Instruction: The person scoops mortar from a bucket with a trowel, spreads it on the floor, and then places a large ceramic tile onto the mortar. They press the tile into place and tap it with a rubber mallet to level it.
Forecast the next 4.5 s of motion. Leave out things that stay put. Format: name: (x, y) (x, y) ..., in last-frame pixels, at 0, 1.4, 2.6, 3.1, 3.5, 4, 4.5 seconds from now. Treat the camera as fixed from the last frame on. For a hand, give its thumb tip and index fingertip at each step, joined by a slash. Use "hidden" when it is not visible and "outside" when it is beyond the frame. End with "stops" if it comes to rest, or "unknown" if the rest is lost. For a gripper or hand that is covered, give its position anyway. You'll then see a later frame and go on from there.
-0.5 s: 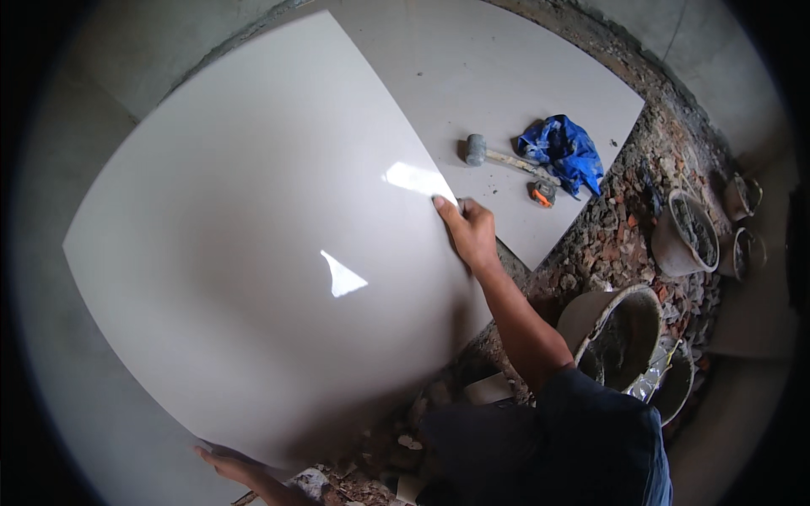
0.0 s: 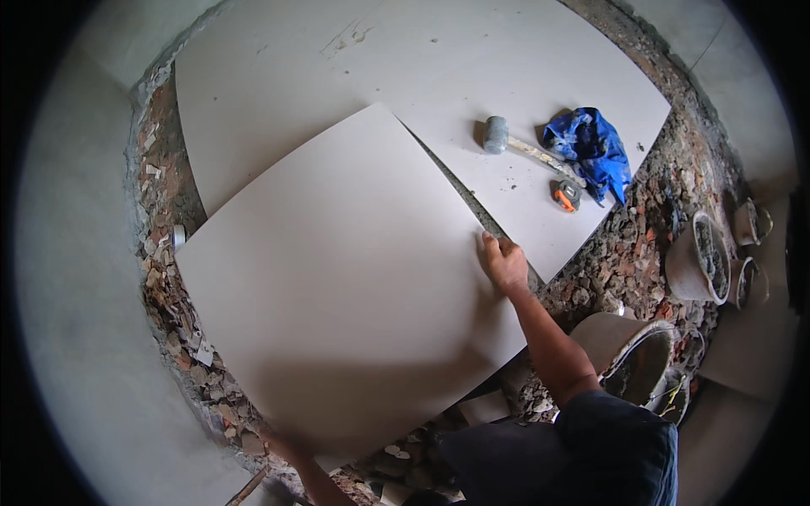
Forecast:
large white ceramic tile: (352, 278) (370, 269) (357, 276) (358, 273) (361, 271) (367, 268) (367, 268)
left hand: (271, 422)/(256, 423) (279, 403)/(295, 403) (291, 408)/(307, 411) (297, 386)/(312, 392) (298, 387)/(312, 391) (305, 386)/(301, 401) (411, 341)/(368, 307)
right hand: (486, 235)/(492, 253) (487, 207)/(496, 222) (494, 205)/(504, 222) (495, 211)/(500, 213) (486, 217)/(500, 212) (453, 244)/(475, 213) (457, 234)/(472, 206)

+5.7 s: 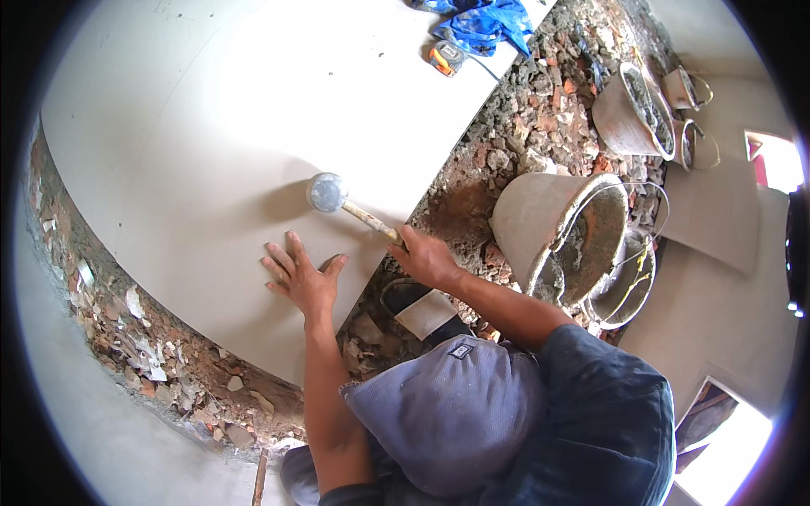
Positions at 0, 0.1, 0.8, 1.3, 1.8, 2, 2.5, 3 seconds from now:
gray rubber mallet with wooden handle: (358, 213) (361, 212) (359, 178) (352, 173) (368, 191) (370, 198) (374, 231) (367, 225)
right hand: (389, 247)/(402, 238) (390, 245)/(403, 237) (391, 226)/(402, 215) (384, 224)/(397, 217) (390, 233)/(399, 220) (389, 236)/(396, 226) (404, 271)/(414, 263) (403, 269)/(412, 253)

